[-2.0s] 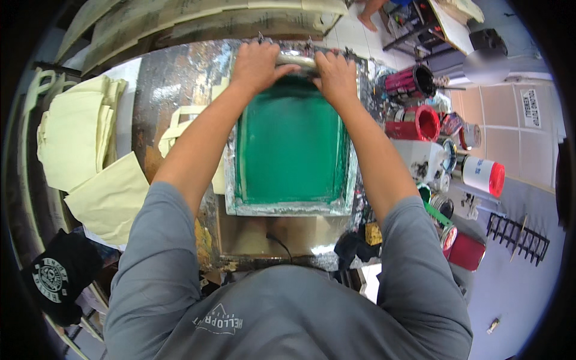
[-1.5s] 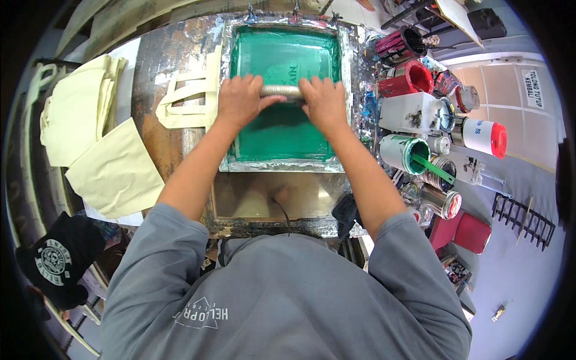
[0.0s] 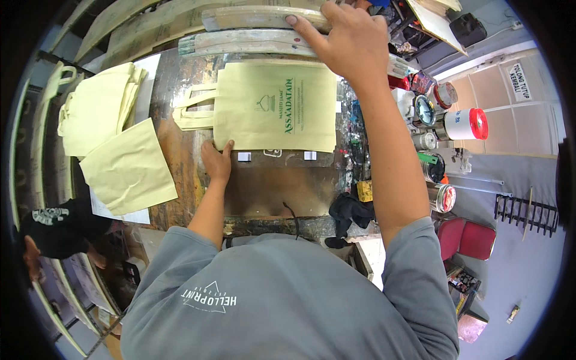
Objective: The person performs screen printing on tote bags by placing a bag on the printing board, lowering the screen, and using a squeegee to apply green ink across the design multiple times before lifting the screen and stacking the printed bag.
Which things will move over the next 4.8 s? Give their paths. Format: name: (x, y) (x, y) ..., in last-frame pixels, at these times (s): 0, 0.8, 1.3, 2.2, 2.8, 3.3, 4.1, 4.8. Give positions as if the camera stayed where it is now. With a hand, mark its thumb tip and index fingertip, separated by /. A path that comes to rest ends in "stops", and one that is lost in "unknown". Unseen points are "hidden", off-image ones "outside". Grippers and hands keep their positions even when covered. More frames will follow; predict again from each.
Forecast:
wooden squeegee: (275, 18) (274, 15) (278, 67) (282, 126) (278, 73) (280, 61) (275, 141) (273, 67)
green-inked screen printing frame: (288, 45) (289, 42) (290, 28) (281, 102) (282, 105) (280, 100) (280, 100) (280, 78)
cream tote bag: (275, 107) (165, 174) (193, 140) (193, 140) hidden hidden hidden hidden
cream tote bag: hidden (280, 105) (280, 103) (219, 106) stops
left hand: (229, 142)/(212, 140) (204, 178)/(184, 168) (306, 177)/(299, 143) (198, 154)/(231, 156) (217, 151)/(245, 173) (280, 66)/(261, 59) (264, 155)/(244, 129) (219, 120)/(195, 101)
right hand: (292, 27)/(330, 28) (292, 22)/(328, 25) (298, 0)/(337, 14) (310, 141)/(308, 120) (298, 82)/(297, 68) (302, 74)/(299, 58) (297, 155)/(296, 138) (295, 76)/(323, 67)

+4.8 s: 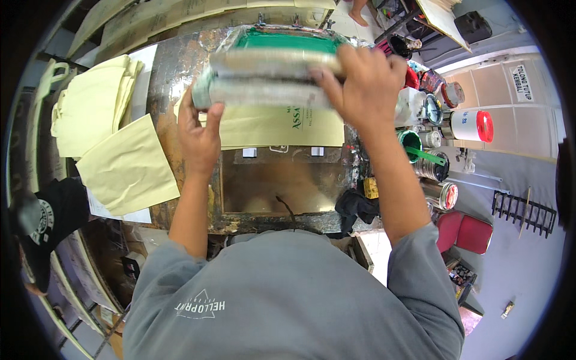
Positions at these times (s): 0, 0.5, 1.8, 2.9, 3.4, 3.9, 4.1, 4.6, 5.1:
wooden squeegee: (288, 63) (294, 22) (303, 1) (285, 128) (284, 51) (286, 43) (284, 64) (283, 133) (282, 149)
green-inked screen printing frame: (290, 72) (297, 54) (296, 33) (288, 94) stops
cream tote bag: (279, 124) (282, 105) (172, 170) (172, 170) hidden hidden hidden hidden hidden
cream tote bag: hidden hidden (282, 103) (224, 104) stops
left hand: (226, 117)/(199, 96) (226, 134)/(216, 132) (317, 176)/(309, 142) (207, 152)/(245, 151) (235, 127)/(244, 150) (283, 46)/(262, 40) (280, 67)/(259, 63) (278, 136)/(257, 130) (242, 168)/(225, 144)
right hand: (313, 74)/(341, 65) (316, 21)/(349, 30) outside/(356, 10) (313, 136)/(309, 124) (309, 61)/(306, 44) (307, 56)/(306, 40) (307, 77)/(304, 60) (305, 141)/(302, 125) (306, 161)/(304, 146)

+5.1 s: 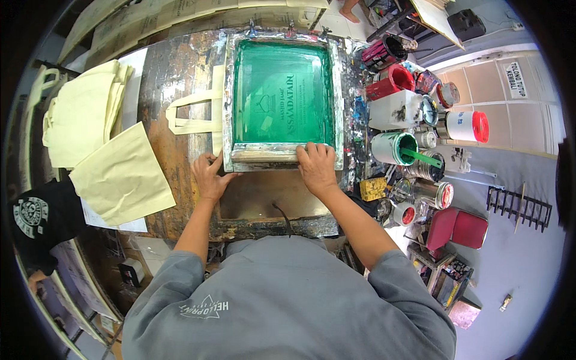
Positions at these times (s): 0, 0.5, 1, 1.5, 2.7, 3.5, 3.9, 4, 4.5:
wooden squeegee: (277, 154) (283, 38) (286, 23) (285, 24) (299, 10) (289, 10) (284, 94) (282, 111) (278, 95)
green-inked screen printing frame: (283, 99) (290, 69) (272, 51) (272, 50) (299, 44) (295, 44) (290, 101) (287, 103) (283, 99)
cream tote bag: (217, 110) (217, 110) (272, 110) (144, 208) (89, 274) hidden hidden hidden hidden
cream tote bag: (122, 175) (122, 175) (122, 175) (122, 175) (255, 116) (275, 111) (213, 110) stops
left hand: (237, 174)/(219, 150) (221, 113)/(192, 99) (219, 121)/(208, 115) (111, 242)/(104, 237) (281, 75)/(281, 63) (320, 83)/(319, 61) (173, 144)/(218, 136) (190, 153)/(230, 149) (206, 159)/(236, 160)
right hand: (301, 165)/(299, 150) (307, 53)/(346, 51) (312, 30)/(350, 36) (321, 29)/(352, 32) (318, 6)/(360, 27) (313, 8)/(356, 27) (311, 111)/(317, 84) (311, 128)/(312, 102) (303, 101)/(297, 93)

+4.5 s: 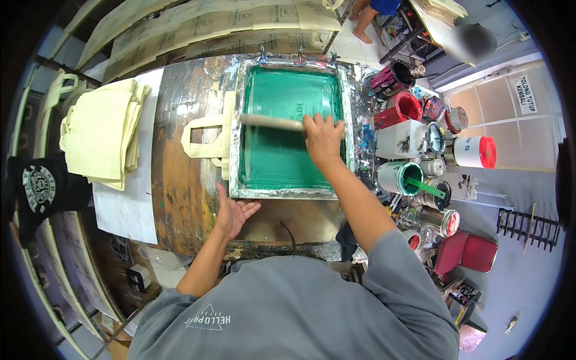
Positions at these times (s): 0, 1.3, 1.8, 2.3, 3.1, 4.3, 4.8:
wooden squeegee: (287, 124) (289, 174) (288, 184) (291, 91) (290, 61) (294, 43) (293, 135)
green-inked screen printing frame: (292, 129) (292, 129) (292, 129) (291, 113) (287, 93) (300, 75) (290, 133)
cream tote bag: (227, 135) (227, 135) (227, 135) (227, 135) (268, 150) (150, 248) (150, 248)
cream tote bag: hidden hidden hidden hidden hidden (283, 131) (227, 136)
left hand: (216, 183)/(246, 185) (290, 174)/(268, 164) (249, 199)/(230, 173) (220, 145)/(203, 130) (203, 170)/(199, 172) (313, 213)/(313, 177) (195, 169)/(235, 159)
right hand: (311, 130)/(306, 122) (311, 178)/(308, 163) (306, 200)/(303, 184) (314, 104)/(337, 85) (310, 69)/(343, 66) (316, 32)/(349, 44) (314, 151)/(321, 125)

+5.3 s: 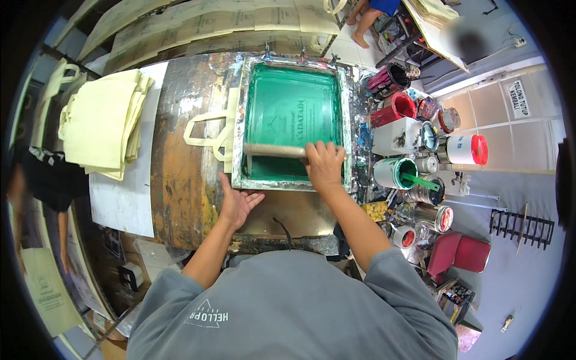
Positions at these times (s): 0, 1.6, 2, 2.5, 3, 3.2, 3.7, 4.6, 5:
wooden squeegee: (289, 152) (288, 157) (288, 173) (298, 73) (298, 57) (302, 66) (306, 56) (312, 41) (314, 47)
green-inked screen printing frame: (293, 121) (293, 127) (293, 123) (303, 105) (288, 81) (288, 87) (291, 82) (291, 71) (292, 75)
cream tote bag: (230, 129) (230, 129) (230, 129) (230, 129) (287, 129) (245, 155) (174, 214) (96, 226) (96, 226)
left hand: (219, 172)/(248, 174) (284, 166)/(268, 155) (246, 193)/(232, 175) (227, 132)/(207, 121) (233, 141)/(229, 142) (195, 196)/(191, 199) (129, 199)/(115, 199) (107, 151)/(97, 162) (100, 142)/(100, 149)
right hand: (308, 160)/(308, 150) (307, 169)/(306, 155) (297, 187)/(306, 172) (320, 80)/(349, 76) (324, 57)/(354, 65) (328, 66)/(352, 65) (336, 55)/(357, 51) (346, 39)/(366, 40) (346, 46)/(365, 47)

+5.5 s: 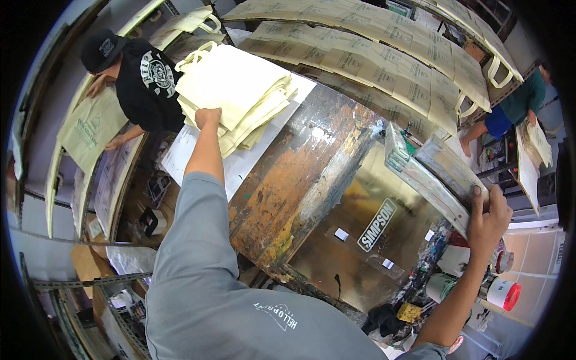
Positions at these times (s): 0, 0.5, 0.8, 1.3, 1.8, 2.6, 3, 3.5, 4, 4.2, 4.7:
wooden squeegee: (455, 171) (458, 167) (454, 164) (453, 180) (453, 177) (454, 172) (447, 182) (379, 241) (404, 189) (413, 172) (416, 160)
green-inked screen printing frame: (428, 182) (427, 180) (430, 176) (428, 189) (427, 186) (426, 180) (419, 192) (396, 210) stops
small bunch of cream tote bags: (230, 85) (230, 80) (284, 129) (357, 184) (379, 204) (374, 210) (351, 184) stops
left hand: (219, 111)/(209, 114) (209, 101)/(209, 104) (266, 161)/(266, 157) (365, 214)/(365, 212) (387, 245)/(386, 244) (394, 203)/(404, 180) (374, 200)/(387, 174) (322, 216)/(340, 229) (321, 219)/(335, 235) (327, 222)/(332, 255) (417, 163)/(414, 143)
right hand: (477, 189)/(486, 192) (479, 183)/(489, 186) (473, 182)/(485, 190) (464, 190)/(476, 204) (465, 187)/(477, 196) (475, 175)/(482, 196) (454, 194)/(471, 200) (389, 261)/(400, 248) (413, 203)/(416, 193) (422, 191)/(430, 178) (421, 179)/(428, 164)

